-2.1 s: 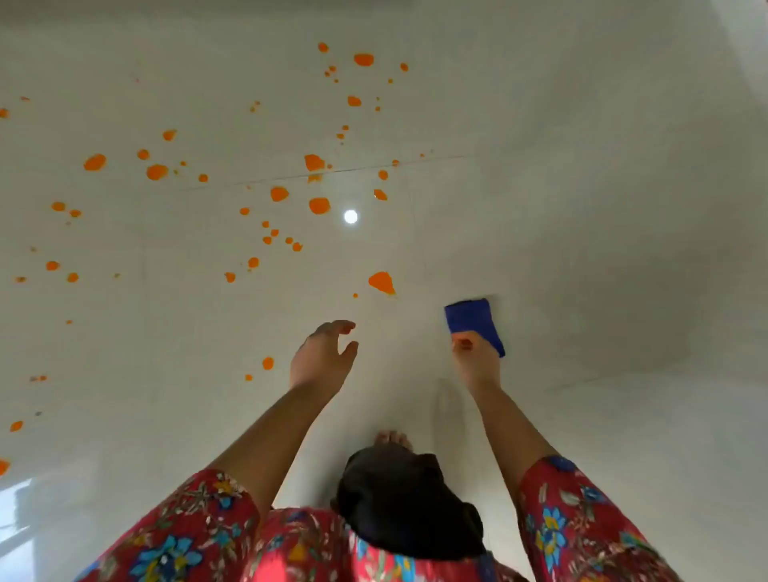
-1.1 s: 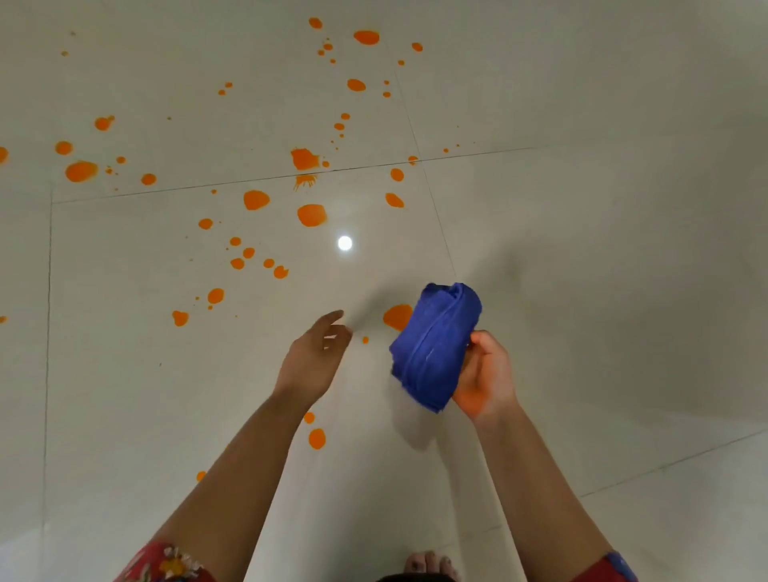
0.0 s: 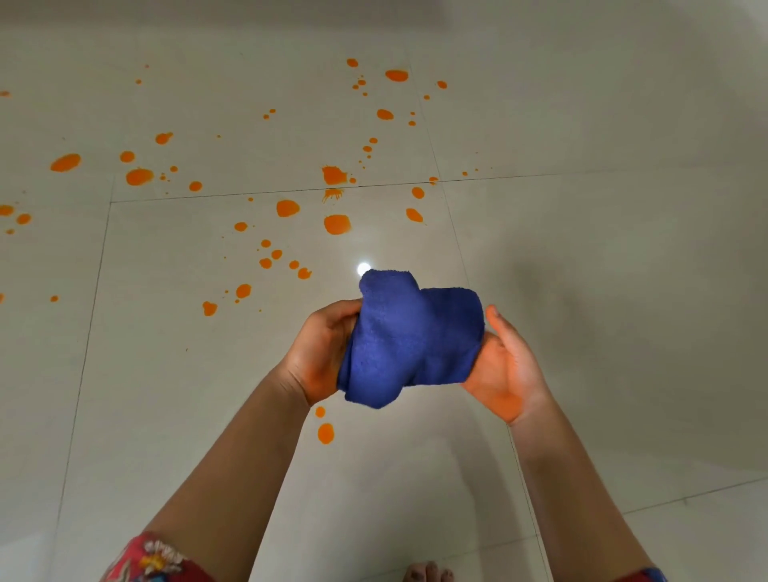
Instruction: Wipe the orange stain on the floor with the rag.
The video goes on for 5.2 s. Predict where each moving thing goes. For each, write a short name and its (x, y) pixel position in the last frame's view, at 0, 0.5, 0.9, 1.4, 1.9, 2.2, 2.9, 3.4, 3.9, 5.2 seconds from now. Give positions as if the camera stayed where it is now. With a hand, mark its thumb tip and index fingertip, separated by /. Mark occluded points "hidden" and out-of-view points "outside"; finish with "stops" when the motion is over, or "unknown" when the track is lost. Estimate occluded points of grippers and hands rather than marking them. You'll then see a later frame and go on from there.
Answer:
blue rag: (408, 337) (492, 330) (442, 361) (439, 304) (435, 302) (447, 389) (464, 312) (473, 382) (486, 378) (378, 433)
left hand: (371, 309)/(393, 316) (334, 339)/(342, 327) (333, 361)/(324, 321) (325, 371)/(305, 324) (315, 364)/(308, 324) (307, 361)/(307, 324) (304, 359)/(310, 324) (307, 363)/(309, 328) (319, 368)/(308, 329) (199, 516)/(143, 442)
right hand: (471, 303)/(436, 305) (492, 343)/(493, 314) (419, 355)/(447, 329) (419, 297)/(430, 275) (411, 297)/(421, 270) (425, 387)/(423, 354) (441, 306)/(448, 282) (447, 382)/(447, 349) (460, 371)/(477, 341) (361, 445)/(347, 406)

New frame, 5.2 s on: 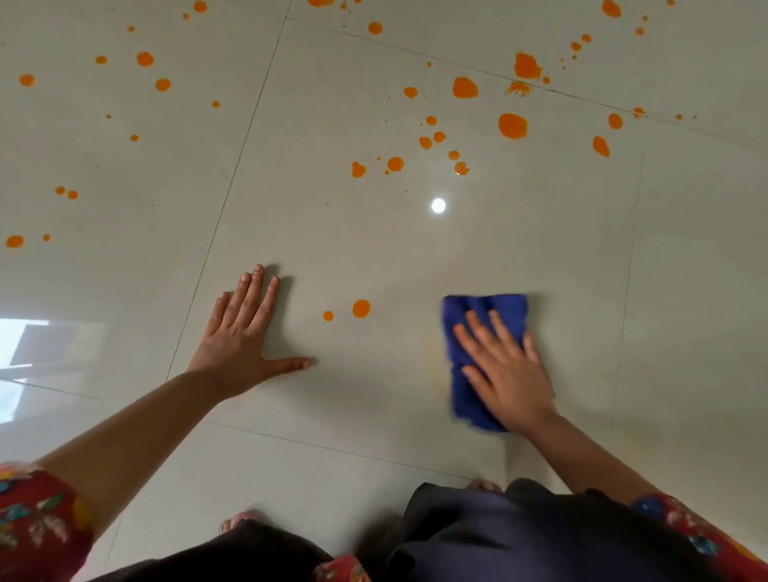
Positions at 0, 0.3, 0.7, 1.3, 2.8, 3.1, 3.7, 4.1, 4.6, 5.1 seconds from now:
blue rag: (487, 358) (453, 314) (477, 288) (349, 340) (371, 352) (330, 280) (176, 244) outside (50, 266) (84, 253)
left hand: (312, 360)/(273, 277) (309, 368)/(275, 282) (310, 367)/(276, 282) (296, 374)/(256, 281) (207, 352)/(210, 299) (202, 336)/(202, 284) (120, 290)/(130, 250) outside outside outside
right hand: (466, 362)/(463, 321) (425, 319)/(424, 279) (447, 288)/(454, 251) (333, 355)/(309, 324) (352, 370)/(325, 342) (300, 297)/(294, 263) (154, 199)/(142, 198) outside (20, 285)/outside (47, 252)/(52, 212)

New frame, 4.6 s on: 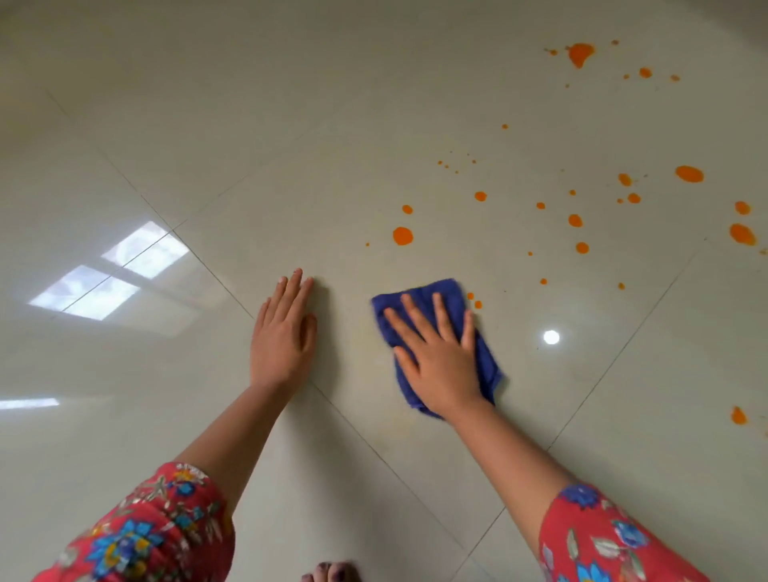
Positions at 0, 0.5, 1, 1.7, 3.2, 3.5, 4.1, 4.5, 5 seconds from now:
blue rag: (433, 348) (469, 355) (449, 401) (431, 474) (474, 356) (494, 316) (533, 316) (481, 297) (478, 298)
left hand: (308, 315)/(308, 279) (310, 316)/(312, 278) (310, 316)/(314, 279) (318, 322)/(325, 286) (400, 336)/(380, 293) (399, 332)/(382, 285) (392, 305)/(380, 263) (369, 264)/(367, 226) (346, 257)/(343, 223)
right hand: (401, 349)/(396, 311) (440, 337)/(458, 305) (419, 384)/(444, 349) (405, 492)/(375, 461) (445, 373)/(429, 333) (462, 320)/(457, 281) (508, 311)/(495, 275) (446, 299)/(446, 264) (449, 285)/(459, 258)

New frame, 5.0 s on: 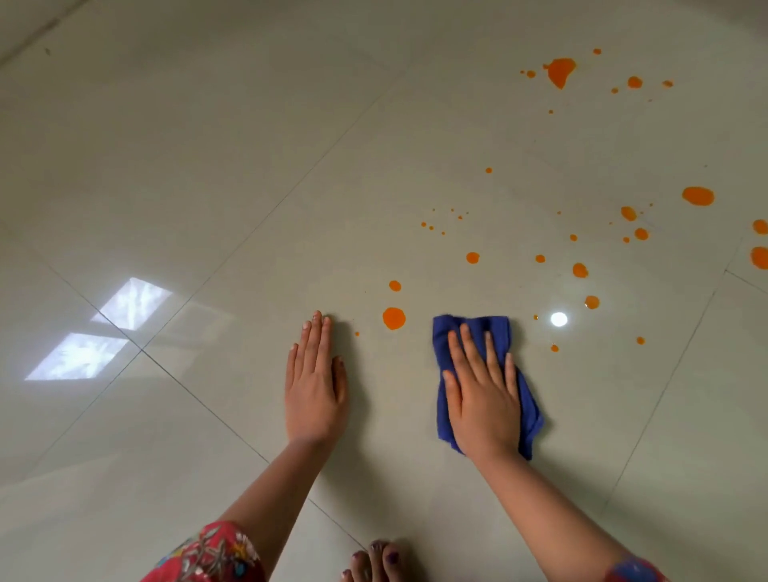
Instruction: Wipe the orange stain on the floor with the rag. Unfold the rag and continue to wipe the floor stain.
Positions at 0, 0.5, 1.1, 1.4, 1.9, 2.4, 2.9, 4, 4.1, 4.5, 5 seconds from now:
blue rag: (484, 383) (474, 304) (463, 320) (521, 342) (474, 232) (540, 261) (550, 225) (543, 354) (527, 305) (524, 364) (533, 365)
left hand: (333, 358)/(324, 319) (315, 357)/(300, 321) (329, 356)/(320, 319) (346, 350)/(333, 314) (393, 291)/(383, 256) (407, 296)/(405, 262) (409, 299)/(406, 265) (428, 310)/(429, 275) (426, 311)/(431, 277) (425, 325)/(429, 294) (476, 308)/(503, 321)
right hand: (450, 371)/(457, 335) (439, 320)/(423, 285) (422, 330)/(411, 291) (487, 356)/(466, 322) (445, 230)/(445, 201) (514, 246)/(534, 218) (527, 210)/(548, 186) (508, 335)/(534, 306) (494, 293)/(500, 262) (502, 339)/(505, 320) (616, 343)/(554, 327)

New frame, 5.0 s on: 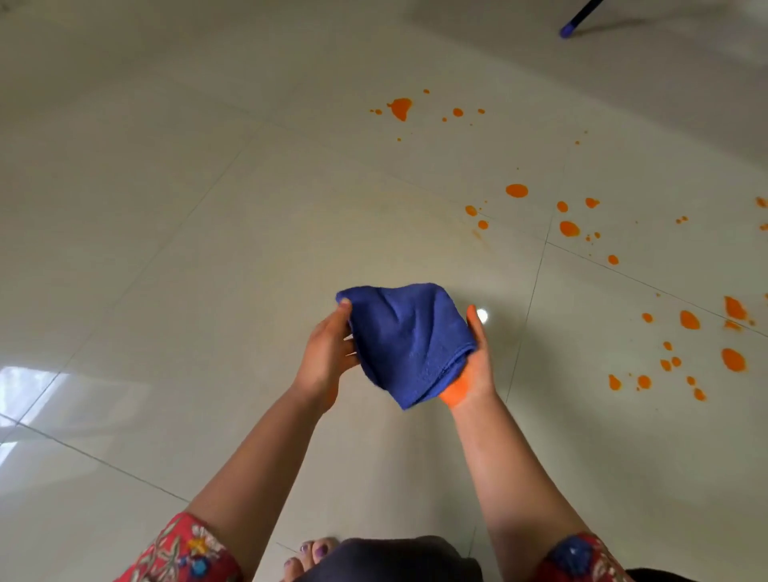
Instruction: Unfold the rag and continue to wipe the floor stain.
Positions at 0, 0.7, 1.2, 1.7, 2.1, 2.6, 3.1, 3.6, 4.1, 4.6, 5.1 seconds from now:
blue rag: (408, 340) (389, 324) (395, 344) (373, 336) (384, 320) (420, 313) (476, 384) (425, 330) (435, 259) (413, 228) (367, 237)
left hand: (352, 302)/(377, 308) (374, 321)/(388, 308) (351, 338)/(330, 265) (361, 272)/(350, 288) (376, 283)/(376, 293) (375, 289)/(383, 288) (428, 323)/(433, 314) (349, 377)/(334, 333) (327, 365)/(299, 322) (239, 342)/(216, 312) (217, 347)/(201, 315)
right hand: (465, 307)/(420, 306) (410, 304)/(395, 305) (414, 304)/(414, 326) (418, 327)/(403, 324) (422, 297)/(414, 282) (463, 318)/(473, 310) (528, 363)/(524, 339) (399, 346)/(380, 320) (404, 259)/(402, 233) (384, 220)/(386, 198) (337, 236)/(335, 212)

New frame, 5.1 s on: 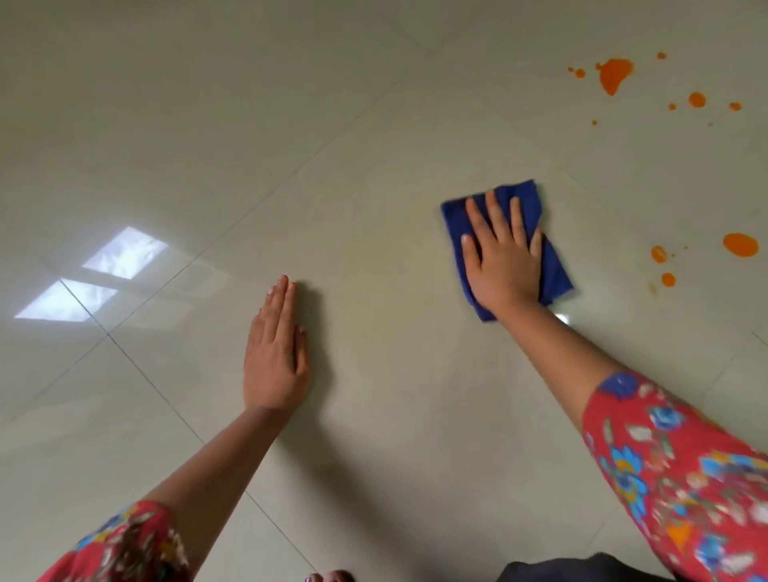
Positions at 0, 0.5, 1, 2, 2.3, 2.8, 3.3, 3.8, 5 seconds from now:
blue rag: (504, 250) (601, 326) (712, 397) (669, 281) (706, 378) (766, 429) (735, 480) outside outside
left hand: (297, 328)/(291, 285) (394, 322)/(394, 275) (558, 298)/(561, 251) (571, 307)/(573, 266) (567, 306)/(575, 265) (584, 313)/(586, 277) (618, 395)/(632, 358) (688, 457)/(681, 401) outside/(767, 449)
right hand: (467, 237)/(474, 203) (555, 316)/(559, 278) (671, 372)/(684, 335) (642, 263)/(651, 234) (664, 357)/(674, 323) (731, 396)/(747, 365) (703, 442)/(726, 412) outside outside

